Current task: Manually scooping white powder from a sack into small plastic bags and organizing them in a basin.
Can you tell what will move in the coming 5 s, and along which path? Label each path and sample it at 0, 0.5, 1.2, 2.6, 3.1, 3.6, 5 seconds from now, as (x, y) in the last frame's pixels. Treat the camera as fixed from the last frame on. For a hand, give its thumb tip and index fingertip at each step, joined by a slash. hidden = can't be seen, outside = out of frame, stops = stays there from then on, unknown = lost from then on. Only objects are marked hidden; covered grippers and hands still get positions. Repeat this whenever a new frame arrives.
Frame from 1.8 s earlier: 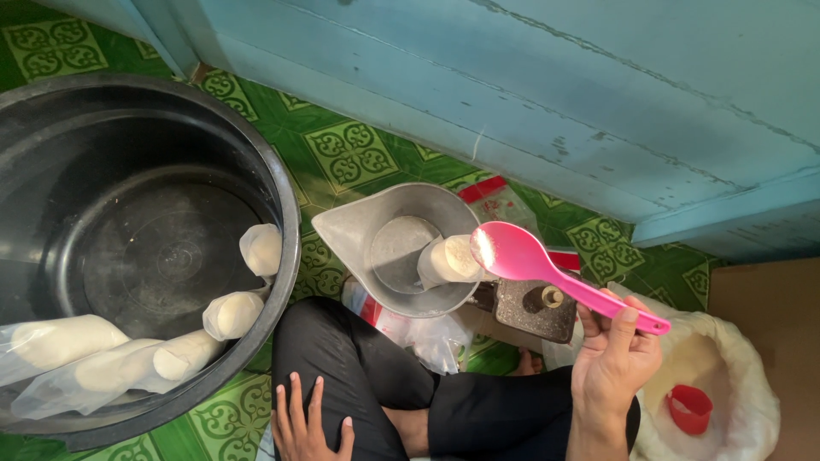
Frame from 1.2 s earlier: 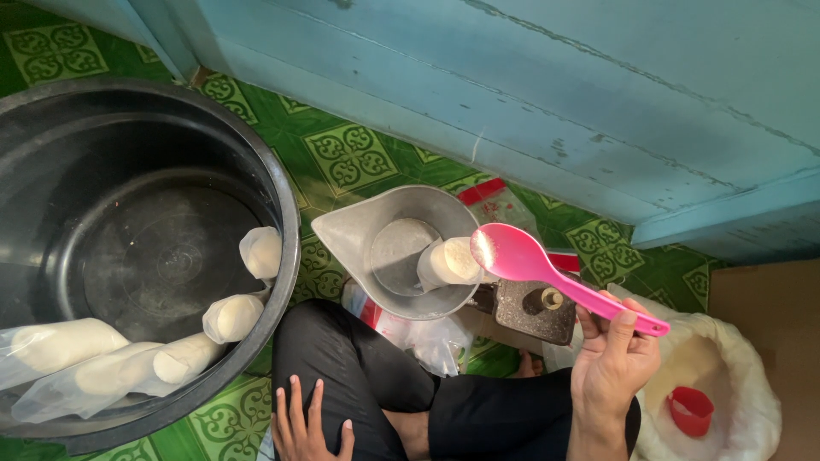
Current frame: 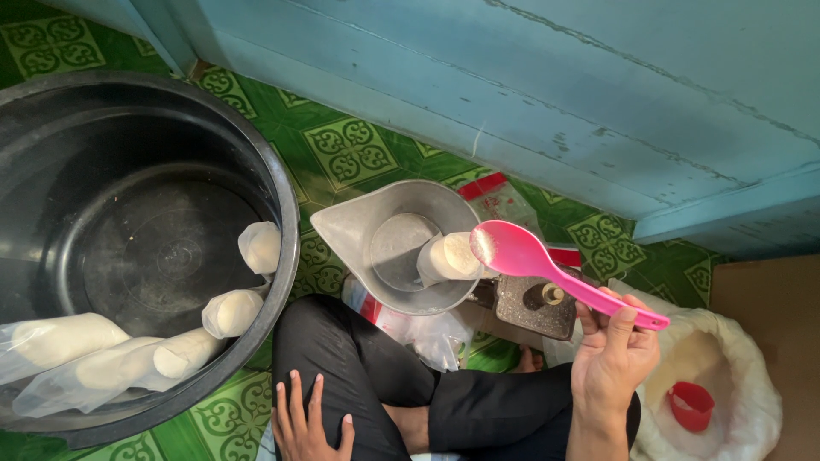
pink plastic spoon: (555, 270) (553, 269) (559, 267) (554, 266) (557, 265) (569, 268) (585, 275)
right hand: (630, 312)/(630, 297) (631, 310)/(630, 295) (638, 303)/(630, 288) (630, 306)/(627, 291) (635, 306)/(632, 291) (652, 306)/(642, 291) (660, 315)/(657, 301)

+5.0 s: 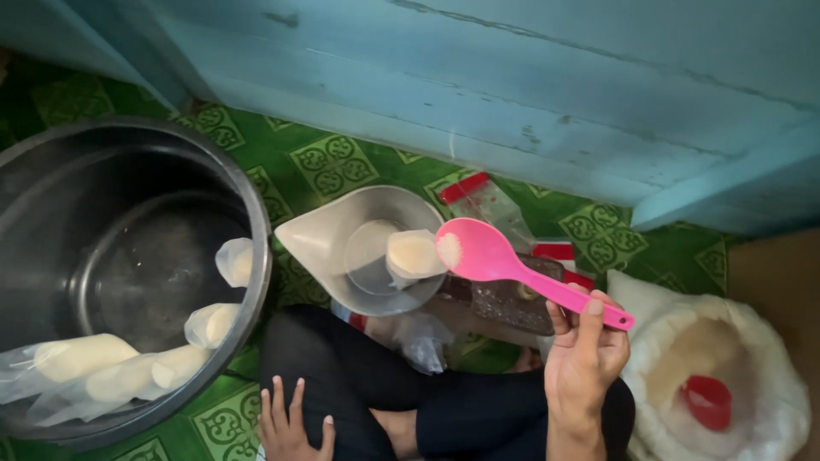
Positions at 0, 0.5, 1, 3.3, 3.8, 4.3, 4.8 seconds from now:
pink plastic spoon: (520, 271) (478, 267) (474, 267) outside (804, 353) (756, 337) (740, 351)
right hand: (595, 309)/(596, 293) (557, 300)/(560, 285) (552, 300)/(556, 288) (776, 398)/(786, 400) (764, 350)/(766, 352) (724, 342)/(737, 348) (712, 349)/(676, 360)

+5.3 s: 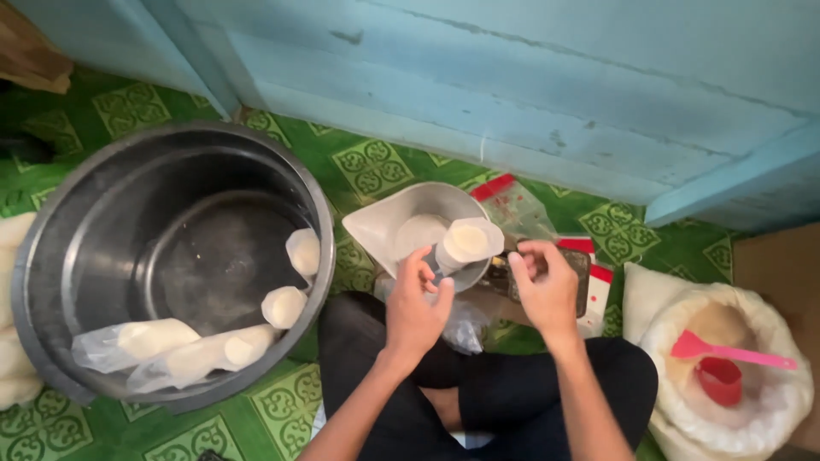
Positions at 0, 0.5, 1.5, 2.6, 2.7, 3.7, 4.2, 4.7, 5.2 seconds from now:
clear plastic bag of white powder: (465, 245) (461, 238) (459, 242) (454, 239) (454, 237) (458, 266) (477, 284) (482, 285) (466, 310)
left hand: (449, 283)/(429, 251) (475, 244)/(437, 222) (459, 255)/(435, 222) (450, 251)/(430, 217) (445, 249)/(427, 215) (491, 348)/(459, 248) (495, 356)/(462, 279) (505, 369)/(462, 301) (507, 392)/(471, 296)
right hand: (511, 258)/(520, 252) (478, 242)/(476, 221) (469, 227)/(473, 229) (473, 222)/(474, 227) (474, 222)/(474, 227) (502, 237)/(501, 240) (533, 295)/(526, 261) (489, 335)/(490, 289) (477, 348)/(477, 316)

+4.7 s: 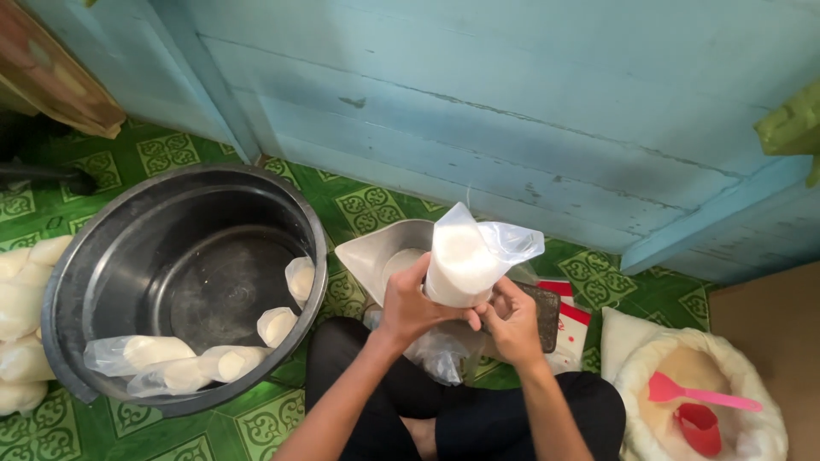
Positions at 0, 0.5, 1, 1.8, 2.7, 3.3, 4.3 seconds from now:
clear plastic bag of white powder: (468, 261) (455, 283) (443, 293) (390, 344) (221, 374) (129, 277) (125, 281)
left hand: (484, 320)/(451, 268) (483, 326)/(457, 256) (463, 323)/(442, 268) (420, 371)/(398, 318) (215, 408)/(206, 405) (237, 406)/(215, 406) (265, 407)/(246, 409)
right hand: (474, 305)/(475, 272) (464, 327)/(465, 301) (511, 294)/(517, 249) (426, 351)/(403, 271) (263, 352)/(273, 353) (144, 264)/(165, 271) (127, 288)/(149, 287)

